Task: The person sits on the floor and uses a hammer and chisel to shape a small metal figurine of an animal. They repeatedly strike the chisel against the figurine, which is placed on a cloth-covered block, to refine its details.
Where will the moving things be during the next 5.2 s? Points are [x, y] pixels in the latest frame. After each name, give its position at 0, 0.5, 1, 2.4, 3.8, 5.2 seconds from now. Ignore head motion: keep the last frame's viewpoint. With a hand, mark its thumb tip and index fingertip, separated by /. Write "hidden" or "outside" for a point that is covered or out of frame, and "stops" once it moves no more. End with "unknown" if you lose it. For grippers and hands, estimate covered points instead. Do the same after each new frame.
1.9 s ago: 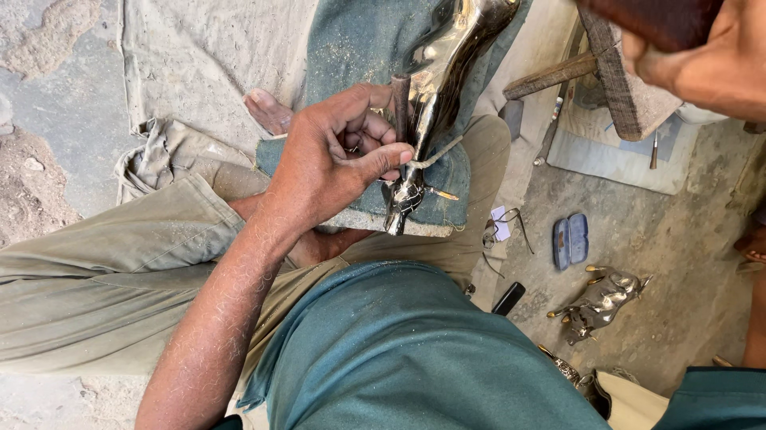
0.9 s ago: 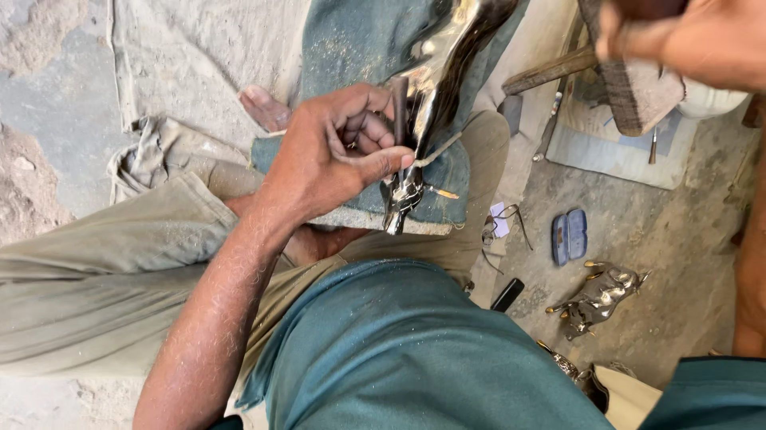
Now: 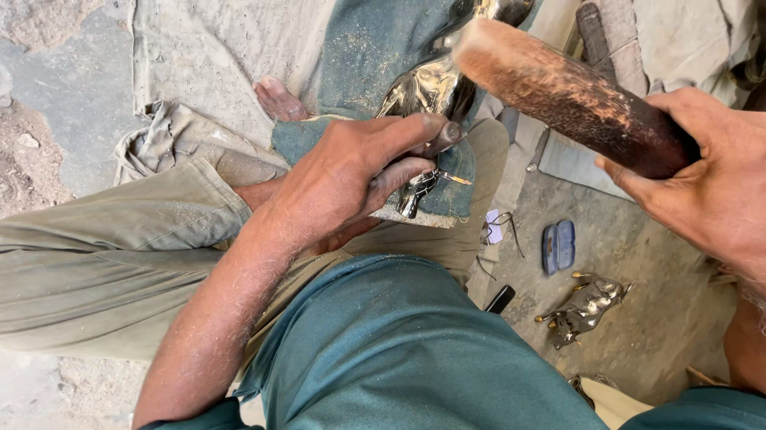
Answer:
flat wooden mallet stick: [574, 98] [750, 58] [581, 82] [508, 176] [563, 175] [549, 180]
small steel chisel: [440, 140] [434, 132] [406, 134] [431, 169] [409, 169] [443, 175]
left hand: [430, 170]/[439, 133] [427, 161]/[440, 123] [416, 167]/[420, 129] [399, 218]/[424, 156] [402, 189]/[413, 147] [421, 193]/[445, 162]
right hand: [605, 159]/[636, 121] [638, 114]/[664, 122] [609, 138]/[631, 124] [536, 191]/[544, 190] [591, 211]/[609, 183] [606, 193]/[620, 178]

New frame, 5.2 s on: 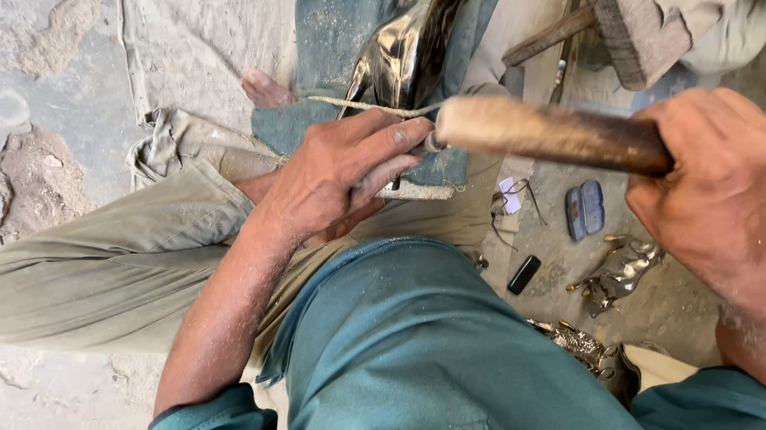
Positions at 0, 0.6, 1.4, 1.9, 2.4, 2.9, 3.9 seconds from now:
flat wooden mallet stick: [551, 135] [731, 129] [712, 179] [585, 153] [593, 179] [703, 191] [523, 165]
small steel chisel: [430, 143] [441, 140] [434, 156] [437, 160] [441, 161] [446, 162] [394, 110]
left hand: [411, 165]/[429, 129] [406, 167]/[440, 124] [372, 202]/[432, 138] [377, 194]/[438, 138] [392, 180]/[436, 143] [375, 194]/[441, 141] [398, 146]/[397, 91]
right hand: [615, 141]/[628, 122] [628, 143]/[634, 125] [607, 162]/[630, 143] [618, 171]/[633, 151] [613, 172]/[630, 156] [621, 170]/[634, 164] [509, 202]/[516, 179]

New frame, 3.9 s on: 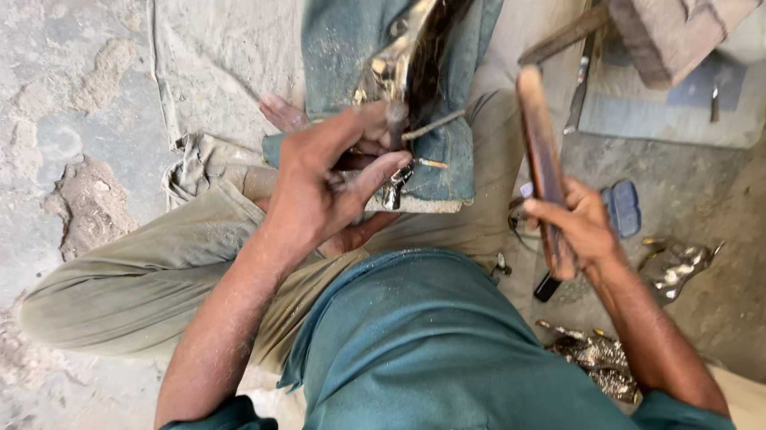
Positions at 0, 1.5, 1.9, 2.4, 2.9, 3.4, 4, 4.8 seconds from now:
flat wooden mallet stick: [545, 167] [662, 66] [580, 64] [515, 65] [639, 42] [480, 66] [608, 50] [675, 53]
small steel chisel: [396, 127] [428, 116] [424, 114] [416, 107] [413, 104] [412, 110] stops
left hand: [402, 161]/[398, 109] [415, 155]/[426, 100] [411, 156]/[417, 99] [405, 153]/[408, 98] [406, 150]/[408, 92] [408, 151]/[406, 95] [414, 152]/[407, 93] [414, 150]/[404, 98]
right hand: [530, 206]/[538, 182] [587, 137]/[592, 93] [589, 121]/[598, 79] [597, 122]/[589, 86] [574, 83]/[583, 38] [574, 91]/[562, 55] [568, 86]/[570, 57] [581, 73]/[596, 43]

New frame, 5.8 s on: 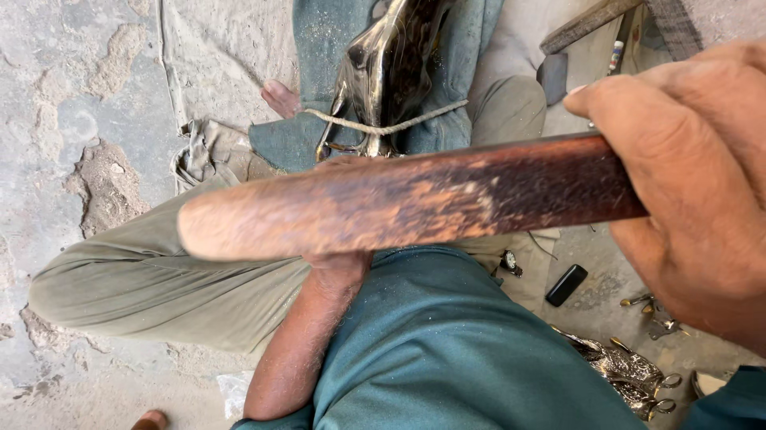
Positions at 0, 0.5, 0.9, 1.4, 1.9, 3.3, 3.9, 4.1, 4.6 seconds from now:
flat wooden mallet stick: [419, 197] [332, 199] [374, 137] [328, 143] [329, 96] [412, 124] [440, 141] [454, 119] [544, 37]
left hand: [339, 178]/[348, 150] [304, 192]/[326, 159] [344, 173]/[320, 125] [367, 167]/[341, 144] [383, 165]/[359, 143] [371, 194]/[377, 147] [367, 179]/[390, 134] [373, 196]/[394, 143] [231, 216]/[221, 196]
right hand: [607, 149]/[594, 89] [565, 145]/[530, 71] [584, 166]/[547, 93] [543, 120]/[524, 77] [533, 118]/[520, 50] [575, 146]/[562, 106] [562, 134]/[557, 107] [569, 147]/[572, 112] [439, 122]/[454, 117]

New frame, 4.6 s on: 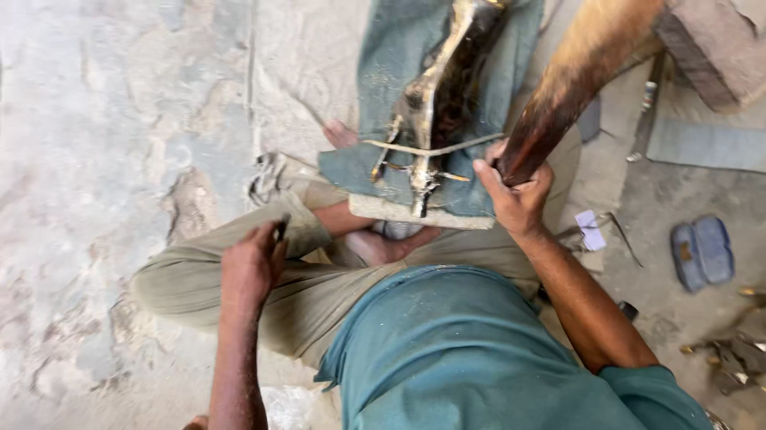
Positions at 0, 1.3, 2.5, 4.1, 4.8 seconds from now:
flat wooden mallet stick: [574, 78] [568, 49] [457, 27] hidden outside
small steel chisel: [280, 229] [366, 169] [399, 157] [398, 146] [395, 147]
left hand: [286, 234]/[280, 216] [386, 186]/[379, 175] [422, 180]/[396, 147] [420, 175]/[387, 139] [417, 171]/[382, 138]
right hand: [476, 153]/[491, 148] [483, 155]/[497, 143] [615, 48]/[566, 12] unknown

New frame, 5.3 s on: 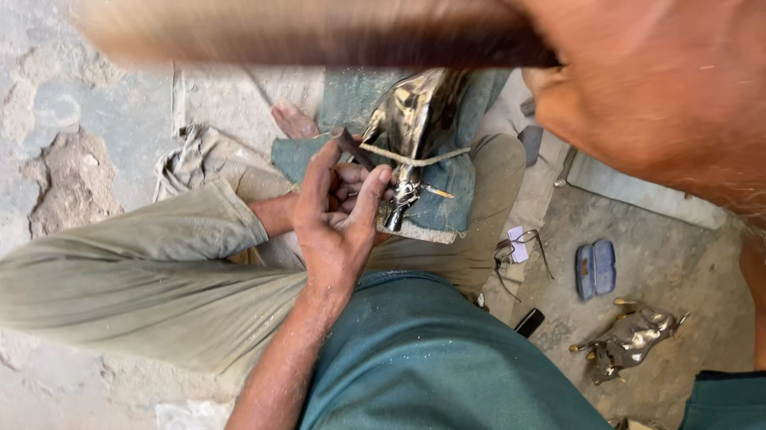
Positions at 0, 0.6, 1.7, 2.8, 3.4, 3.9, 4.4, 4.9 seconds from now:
flat wooden mallet stick: [329, 30] [422, 33] [415, 56] [542, 147] [676, 121] [552, 99] [682, 123] [561, 225]
small steel chisel: [356, 148] [356, 153] [350, 162] [417, 169] [413, 166] [410, 168] [450, 172] [466, 208]
left hand: [381, 178]/[344, 139] [382, 180]/[342, 144] [380, 179]/[344, 157] [415, 195]/[422, 154] [409, 197]/[414, 147] [411, 194]/[410, 154] [430, 193]/[455, 157] [429, 203]/[471, 194]
right hand: [547, 83]/[506, 25] [517, 105]/[486, 40] [530, 153]/[524, 106] [613, 157]/[625, 109] [612, 165]/[643, 123] [628, 146]/[636, 129] [615, 178]/[639, 159] [583, 249]/[610, 233]

